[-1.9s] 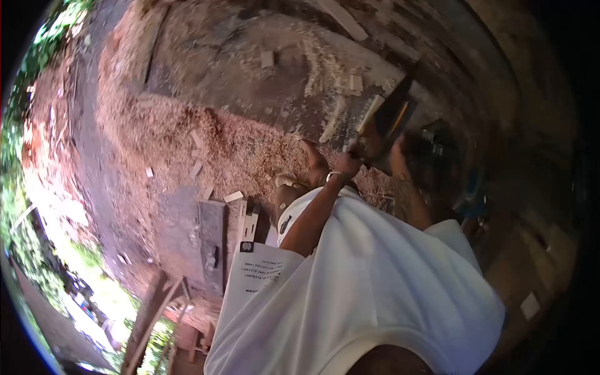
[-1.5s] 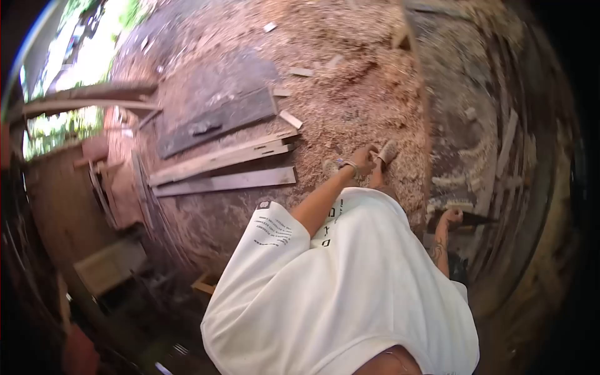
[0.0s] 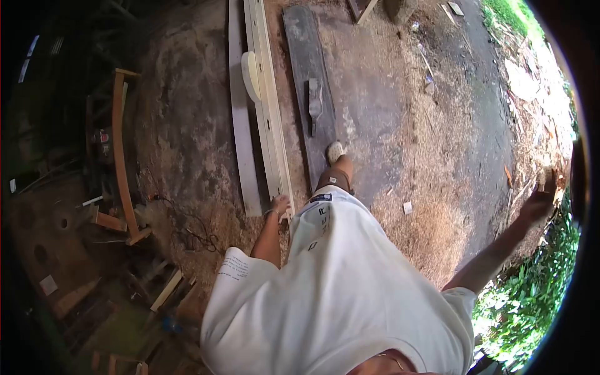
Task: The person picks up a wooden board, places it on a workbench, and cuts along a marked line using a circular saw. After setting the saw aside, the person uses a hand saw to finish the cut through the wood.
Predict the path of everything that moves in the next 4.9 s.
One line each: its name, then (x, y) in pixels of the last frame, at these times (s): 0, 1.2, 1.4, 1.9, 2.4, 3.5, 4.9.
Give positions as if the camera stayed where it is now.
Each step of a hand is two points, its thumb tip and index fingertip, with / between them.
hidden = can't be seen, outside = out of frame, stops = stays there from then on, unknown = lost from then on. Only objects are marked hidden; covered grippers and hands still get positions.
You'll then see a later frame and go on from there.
left hand: (289, 193)/(289, 194) outside outside outside outside outside outside

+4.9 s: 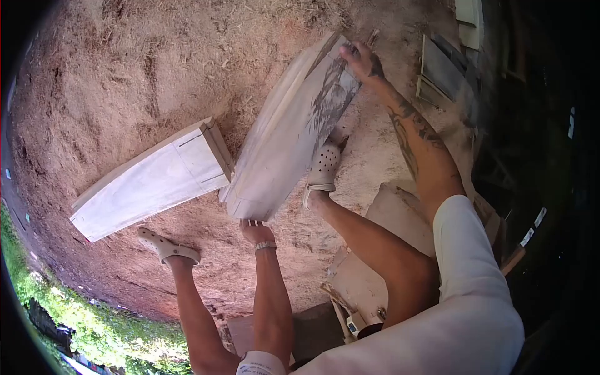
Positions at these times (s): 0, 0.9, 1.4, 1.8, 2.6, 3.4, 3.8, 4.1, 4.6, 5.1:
wooden board with dark stain: (292, 131) (286, 154) (327, 221) (420, 368) hidden hidden hidden hidden hidden hidden
plain pale board with pencil lines: (264, 112) (262, 133) (317, 210) hidden hidden hidden hidden hidden hidden hidden
left hand: (242, 219)/(243, 209) (213, 222)/(220, 210) (212, 277)/(223, 262) unknown
right hand: (341, 48)/(350, 43) (333, 69)/(329, 75) (446, 160)/(429, 157) (539, 260)/(519, 244) unknown

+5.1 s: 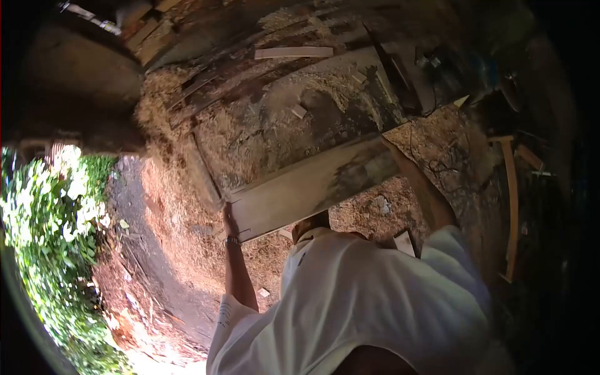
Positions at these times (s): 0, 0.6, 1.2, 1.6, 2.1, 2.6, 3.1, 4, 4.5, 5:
wooden board with dark stain: (314, 186) (290, 139) (298, 139) (292, 138) (262, 82) (256, 75) (256, 75) (256, 75) (256, 75) hidden
plain pale board with pencil lines: hidden (274, 93) (283, 80) (283, 80) (283, 80) (303, 89) (340, 97) (318, 121) (305, 128) (301, 145)
dark circular saw: (442, 75) (442, 75) (442, 75) (442, 75) (442, 75) (442, 75) (437, 66) (454, 144) (390, 154) (397, 145)
left hand: (223, 208)/(226, 201) (218, 155)/(224, 160) (227, 158)/(217, 166) (231, 153)/(217, 161) (213, 101)/(201, 100) (288, 125)/(272, 100) (322, 128)/(303, 109) (344, 103)/(340, 97) (346, 120)/(330, 101) (344, 122)/(326, 102)
right hand: (382, 137)/(382, 142) (345, 85)/(351, 89) (353, 83)/(356, 88) (349, 82)/(357, 78) (309, 47)/(313, 46) (413, 82)/(415, 80) (421, 79)/(421, 73) (461, 152)/(463, 147) (390, 173)/(393, 161) (384, 157)/(388, 150)

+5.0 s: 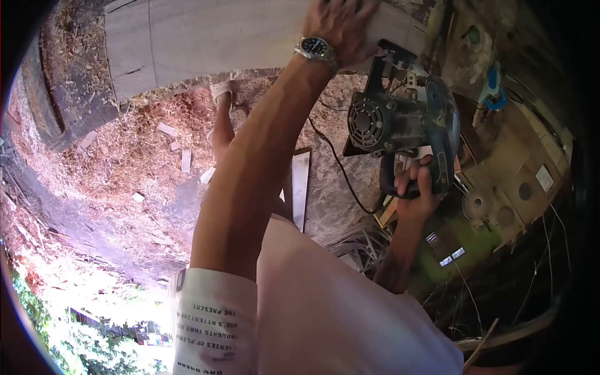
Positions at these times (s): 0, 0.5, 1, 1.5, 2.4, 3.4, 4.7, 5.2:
plain pale board with pencil lines: (258, 33) (259, 32) (258, 31) (261, 33) (269, 21) (269, 20) (267, 19) (273, 18)
dark circular saw: (408, 120) (403, 116) (404, 116) (403, 111) (408, 101) (409, 100) (417, 76) (420, 69)
left hand: (377, 45)/outside (378, 39)/outside (375, 37)/outside (376, 33)/outside stops
right hand: (420, 171)/(425, 157) (418, 167)/(424, 161) (421, 165)/(425, 161) (423, 163)/(425, 158) (428, 155)/(432, 148) (429, 153)/(433, 145) (444, 130)/(445, 122) (448, 124)/(449, 114)

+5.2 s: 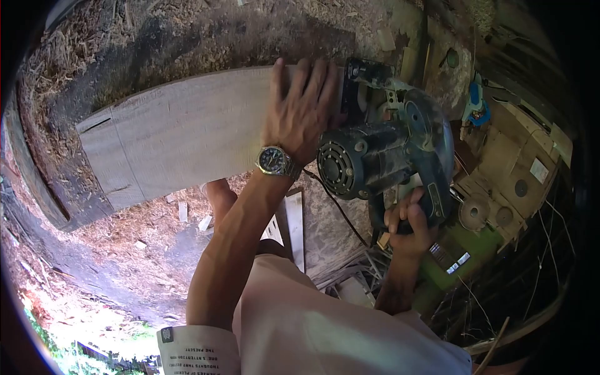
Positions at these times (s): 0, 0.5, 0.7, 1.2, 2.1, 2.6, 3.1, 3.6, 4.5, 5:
plain pale board with pencil lines: (234, 122) (235, 123) (236, 123) (237, 121) (238, 126) (286, 125) (339, 124) (344, 160) (321, 127) (266, 132)
dark circular saw: (388, 145) (389, 136) (391, 135) (395, 120) (410, 70) (426, 246) (418, 262) (424, 251) (435, 258) (388, 211)
small wooden offcut: hidden hidden hidden hidden hidden (405, 116) (406, 15) outside outside hidden
left hand: (345, 115)/(334, 62) (339, 112)/(332, 63) (324, 112)/(332, 64) (326, 112)/(332, 61) (338, 117)/(334, 69) (347, 119)/(344, 70) (396, 70)/(406, 20) (322, 202)/(361, 161) (338, 131)/(314, 84) (329, 107)/(313, 56)
right hand: (412, 207)/(416, 192) (417, 199)/(419, 185) (418, 197)/(421, 182) (423, 187)/(428, 169) (452, 133)/(447, 112) (427, 282)/(426, 274) (418, 282)/(416, 280) (424, 267)/(422, 264) (431, 290)/(429, 282) (383, 262)/(388, 251)

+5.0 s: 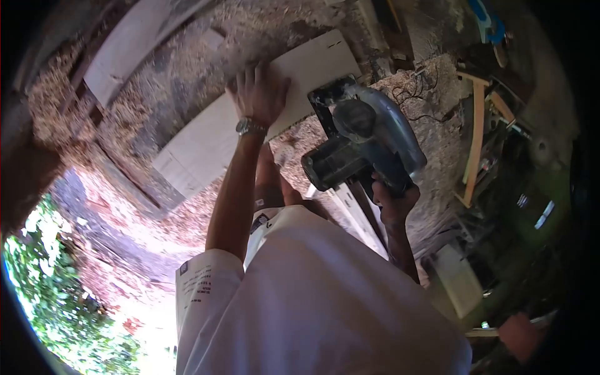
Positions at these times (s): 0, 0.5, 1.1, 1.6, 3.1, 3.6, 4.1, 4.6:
plain pale board with pencil lines: (253, 114) (234, 136) (234, 134) (232, 136) (233, 136) (233, 134) (231, 129) (232, 128)
dark circular saw: (364, 139) (340, 132) (344, 131) (345, 129) (340, 124) (335, 118) (332, 113) (328, 105)
left hand: (290, 83)/(262, 60) (290, 91)/(264, 62) (287, 93)/(264, 61) (287, 90)/(265, 62) (285, 87)/(264, 62) (280, 83)/(262, 67) (277, 81)/(261, 66) (284, 83)/(264, 62)
right hand: (372, 185)/(379, 175) (369, 174)/(374, 150) (370, 167)/(372, 156) (371, 168)/(373, 153) (367, 164)/(370, 151) (364, 156)/(367, 143) (361, 151)/(363, 136) (358, 143)/(363, 121)

